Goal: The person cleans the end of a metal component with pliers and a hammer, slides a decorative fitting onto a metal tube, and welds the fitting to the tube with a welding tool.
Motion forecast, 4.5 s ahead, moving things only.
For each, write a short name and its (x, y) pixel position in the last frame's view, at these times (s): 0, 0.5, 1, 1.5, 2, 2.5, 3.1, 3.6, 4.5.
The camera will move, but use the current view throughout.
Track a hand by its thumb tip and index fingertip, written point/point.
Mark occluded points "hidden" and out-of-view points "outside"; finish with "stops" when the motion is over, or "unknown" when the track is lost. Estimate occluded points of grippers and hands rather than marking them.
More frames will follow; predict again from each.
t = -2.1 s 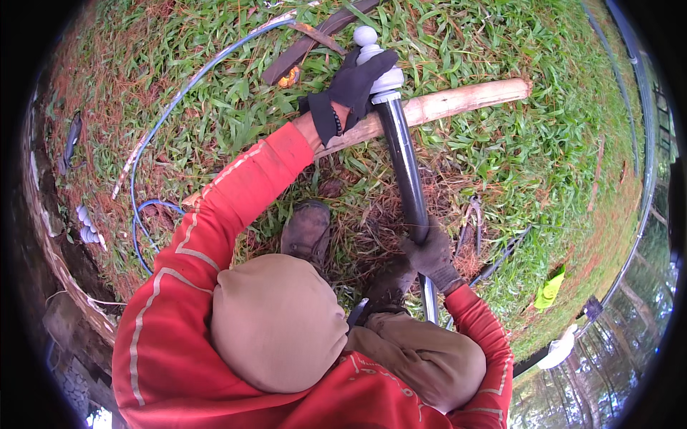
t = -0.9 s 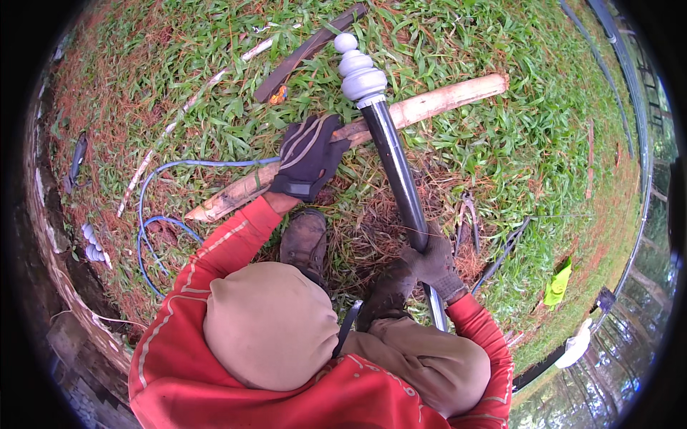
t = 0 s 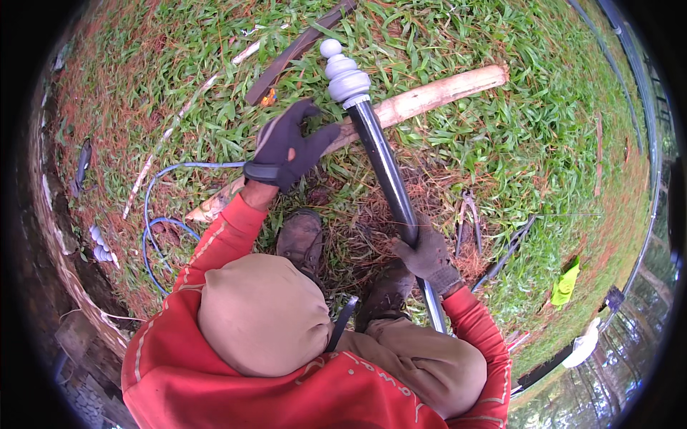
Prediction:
black metal tube: (397, 197) (404, 211) stops
white decorative finial: (345, 76) (337, 74) (333, 75) (328, 75) (343, 73) (338, 75) (346, 75) stops
welding electrode holder with rod: (511, 246) (516, 240) (513, 239) (509, 235) (523, 238) (572, 273) (551, 283) (486, 286) (494, 271)
left hand: (331, 135)/(315, 109) (306, 40)/(316, 56) (320, 56)/(330, 55) (320, 65)/(330, 51) (339, 62)/(348, 56) (327, 59)/(328, 57) (343, 59)/(341, 70) unknown
right hand: (396, 243)/(413, 215) (507, 244)/(526, 248) (498, 242)/(506, 253) (498, 244)/(508, 249) (505, 247)/(505, 248) (539, 281)/(552, 276) (524, 336)/(551, 310) (488, 329)/(518, 302) (485, 325)/(513, 293)

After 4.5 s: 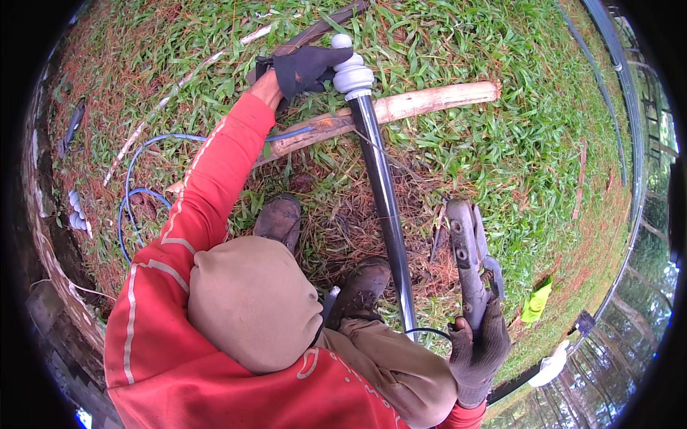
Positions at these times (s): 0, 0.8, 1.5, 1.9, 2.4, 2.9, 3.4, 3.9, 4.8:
welding electrode holder with rod: (472, 270) (433, 287) (415, 290) (457, 271) (431, 276) (433, 281) (464, 268) (463, 267) (473, 272)
left hand: (351, 52)/(345, 69) (352, 53)/(343, 69) (344, 44)/(329, 66) (333, 27)/(336, 52) (349, 55)/(330, 71) (349, 60)/(345, 62) (351, 58)/(336, 74) stops
right hand: (460, 324)/(490, 294) (452, 333)/(477, 303) (449, 335)/(464, 309) (454, 317)/(481, 290) (452, 313)/(473, 290) (451, 315)/(468, 290) (458, 308)/(488, 286) (458, 307)/(487, 286) (485, 323)/(513, 296)

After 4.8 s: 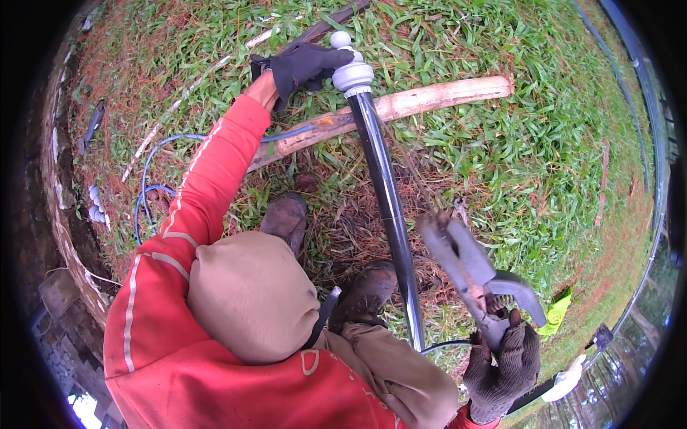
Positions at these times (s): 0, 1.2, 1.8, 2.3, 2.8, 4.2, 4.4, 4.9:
welding electrode holder with rod: (474, 281) (487, 283) (521, 252) (516, 299) (490, 332) (476, 286) (457, 264) (461, 263)
left hand: (353, 55)/(333, 74) (360, 56)/(340, 72) (358, 56)/(338, 72) (377, 67)/(366, 73) (370, 81)/(354, 77) (367, 92)/(345, 77) (367, 74)/(358, 69) (362, 62)/(359, 68)
right hand: (485, 338)/(517, 310) (462, 349)/(507, 325) (488, 344)/(539, 309) (480, 365)/(523, 345) (464, 380)/(505, 363) (468, 359)/(513, 326) (461, 342)/(497, 306) (459, 338)/(499, 303)

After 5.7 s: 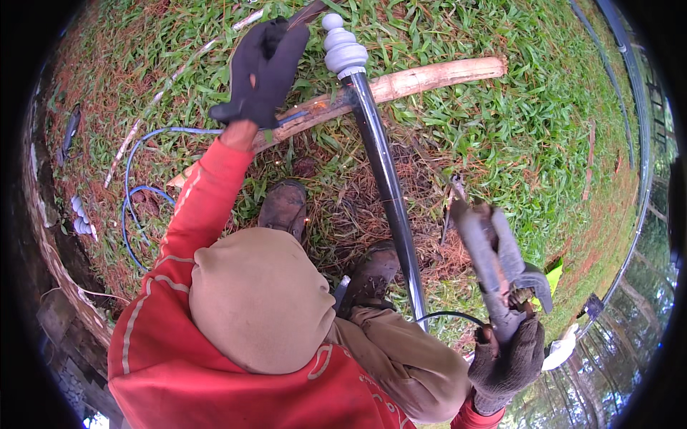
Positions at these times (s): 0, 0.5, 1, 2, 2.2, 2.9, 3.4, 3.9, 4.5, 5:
welding electrode holder with rod: (496, 273) (524, 250) (540, 243) (515, 250) (511, 245) (502, 241) (496, 242) (491, 243) stops
left hand: (313, 47)/(304, 45) (371, 215)/(382, 205) (381, 214)/(395, 202) (341, 16)/(341, 33) (346, 32)/(347, 40) (348, 37)/(347, 43) (348, 36)/(347, 43) (347, 39)/(348, 39) stops
right hand: (483, 333)/(525, 308) (506, 329)/(549, 300) (516, 324)/(552, 293) (491, 293)/(516, 276) (485, 288)/(509, 272) (483, 286)/(505, 270) (480, 285)/(505, 267) stops

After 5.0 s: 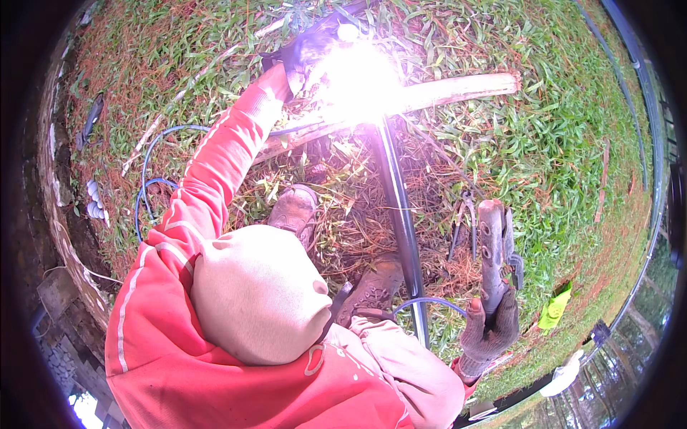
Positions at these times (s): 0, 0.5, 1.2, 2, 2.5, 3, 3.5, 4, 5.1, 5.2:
welding electrode holder with rod: (494, 258) (494, 259) (499, 260) (495, 255) (496, 255) (513, 262) (509, 255) (503, 252) (494, 231) (494, 229)
left hand: (361, 48)/(364, 49) (359, 49)/(364, 47) (364, 50)/(365, 48) (359, 47)/(363, 45) (364, 51)/(369, 48) (363, 50)/(364, 47) (364, 50)/(365, 50) (364, 50)/(366, 49) (344, 36)/(348, 41) (345, 34)/(348, 39)
right hand: (478, 301)/(508, 283) (478, 301)/(507, 282) (481, 302)/(507, 285) (480, 298)/(507, 281) (480, 298)/(508, 281) (486, 302)/(514, 285) (485, 298)/(509, 282) (483, 298)/(507, 280) (484, 274)/(490, 254) (486, 270)/(488, 255)

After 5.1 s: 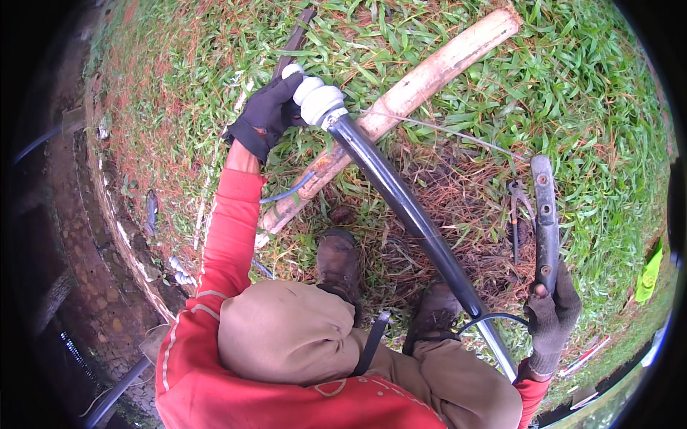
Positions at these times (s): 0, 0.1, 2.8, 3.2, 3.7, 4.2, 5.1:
left hand: (295, 77)/(305, 76) (295, 74)/(305, 74) (306, 99)/(313, 80) (293, 77)/(304, 77) (297, 83)/(305, 77) (294, 78)/(304, 74) (292, 75)/(302, 76)

